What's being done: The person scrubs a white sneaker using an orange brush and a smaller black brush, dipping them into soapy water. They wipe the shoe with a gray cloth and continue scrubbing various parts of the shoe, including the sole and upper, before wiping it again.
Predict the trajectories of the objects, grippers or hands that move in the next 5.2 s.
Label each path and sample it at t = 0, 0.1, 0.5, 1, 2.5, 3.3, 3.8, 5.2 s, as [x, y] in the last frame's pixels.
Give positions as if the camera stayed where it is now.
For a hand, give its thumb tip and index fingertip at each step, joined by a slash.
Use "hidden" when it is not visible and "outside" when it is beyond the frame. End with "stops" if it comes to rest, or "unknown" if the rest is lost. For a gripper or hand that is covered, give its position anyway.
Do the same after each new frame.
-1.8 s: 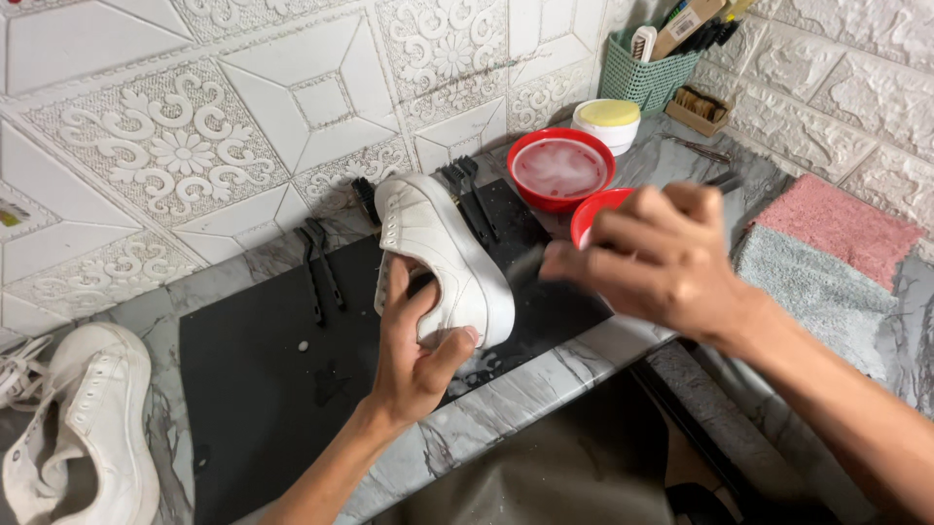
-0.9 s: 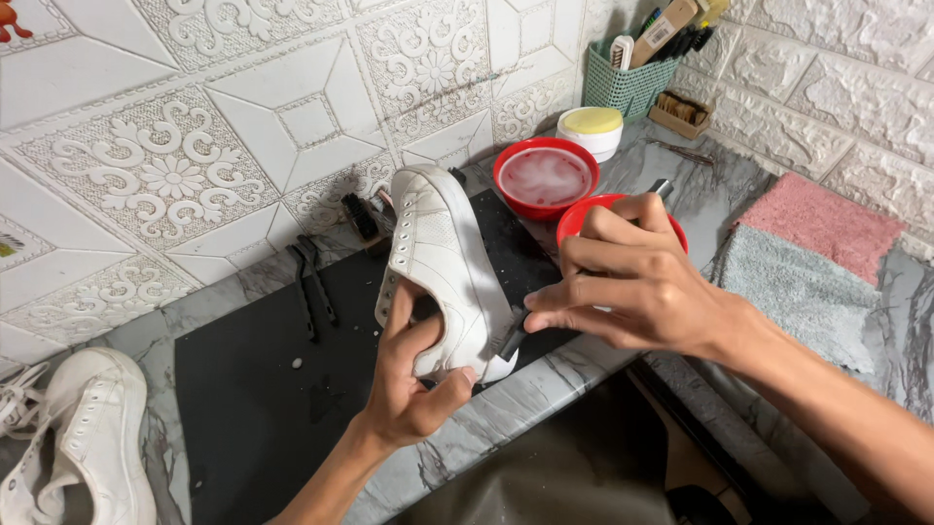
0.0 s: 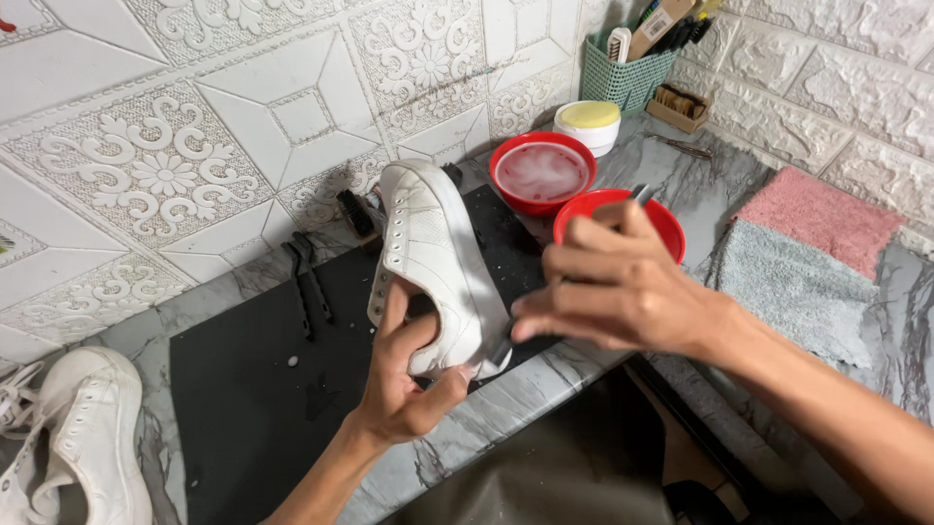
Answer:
white sneaker: [444, 267] [445, 268] [428, 265] [427, 260] [454, 272] [457, 273] [476, 282] [430, 273]
small black brush: [508, 341] [529, 264] [621, 171] [628, 202] [510, 381] [515, 351] [538, 314] [515, 278]
left hand: [460, 372]/[458, 350] [456, 369]/[452, 335] [435, 356]/[436, 327] [451, 361]/[430, 334] [471, 390]/[448, 365] [476, 398]/[463, 372] [484, 416]/[459, 394] [453, 343]/[445, 309]
right hand: [517, 342]/[546, 319] [545, 271]/[559, 245] [622, 195]/[635, 161] [649, 211]/[634, 188] [525, 384]/[528, 355] [532, 352]/[548, 321] [550, 309]/[556, 294] [522, 269]/[556, 268]

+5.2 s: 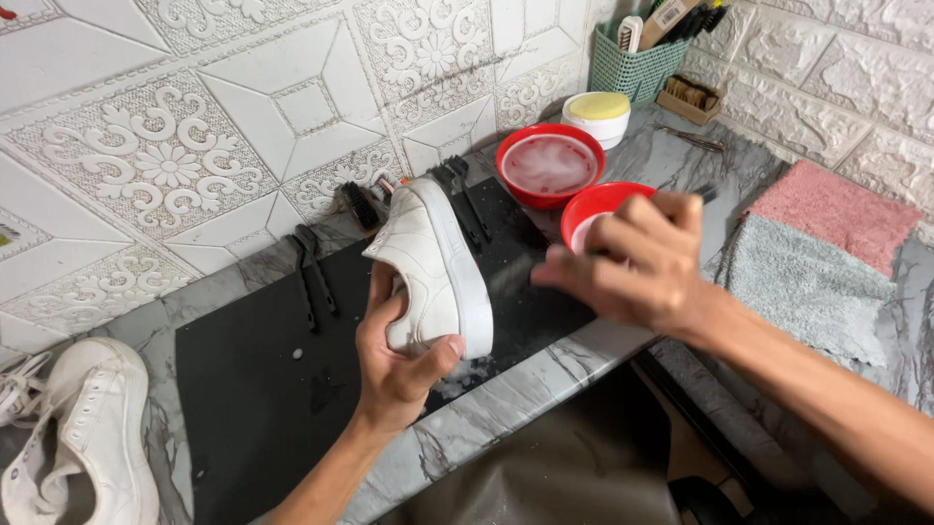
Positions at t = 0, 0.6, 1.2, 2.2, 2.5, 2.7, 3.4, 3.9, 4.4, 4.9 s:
white sneaker: [435, 267] [406, 256] [294, 219] [371, 243] [380, 243] [386, 245] [398, 251] [418, 263] [404, 225] [400, 254]
small black brush: [522, 273] [533, 230] [424, 294] [460, 335] stops
gray cloth: [807, 287] [807, 287] [807, 287] [777, 329] [778, 318] [780, 312] [760, 318] [662, 335] [454, 302] [612, 294]
left hand: [458, 338]/[450, 303] [432, 319]/[418, 276] [339, 258]/[299, 227] [399, 299]/[375, 278] [406, 298]/[378, 284] [412, 299]/[388, 277] [422, 310]/[400, 292] [410, 319]/[422, 291] [393, 314]/[426, 311] [380, 284]/[396, 292]
right hand: [530, 263]/[564, 262] [550, 225]/[565, 210] [447, 311]/[451, 305] [718, 406]/[756, 328] [766, 376]/[772, 361] [843, 308]/[854, 292] [772, 301]/[795, 270] [697, 318]/[716, 313] [474, 391]/[458, 302] [641, 313]/[631, 348]

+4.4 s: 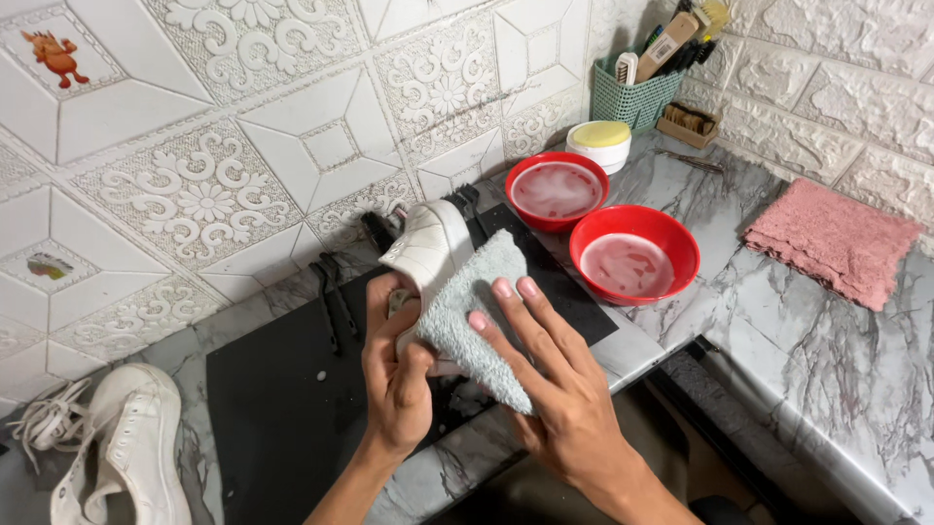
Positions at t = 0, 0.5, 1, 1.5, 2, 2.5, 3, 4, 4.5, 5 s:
white sneaker: [429, 251] [424, 277] [407, 266] [426, 243] [427, 240] [360, 244] [382, 262] [413, 352] [411, 320] [407, 317]
gray cloth: [479, 318] [623, 309] [468, 285] [501, 295] [467, 270] [537, 391] [457, 298] [480, 272] [801, 266] [796, 297]
left hand: [421, 331]/[449, 330] [407, 305]/[421, 312] [434, 330]/[418, 330] [437, 326]/[446, 267] [459, 345]/[457, 341] [378, 298]/[374, 250] [420, 317]/[416, 262] [384, 298]/[399, 265] [383, 269]/[394, 282] [406, 231]/[399, 265]
right hand: [497, 402]/[480, 319] [651, 327]/[643, 361] [487, 272]/[486, 307] [507, 325]/[478, 280] [484, 304]/[481, 238] [567, 394]/[545, 361] [478, 331]/[476, 277] [479, 351]/[464, 296] [807, 278]/[799, 268] [848, 263]/[839, 290]

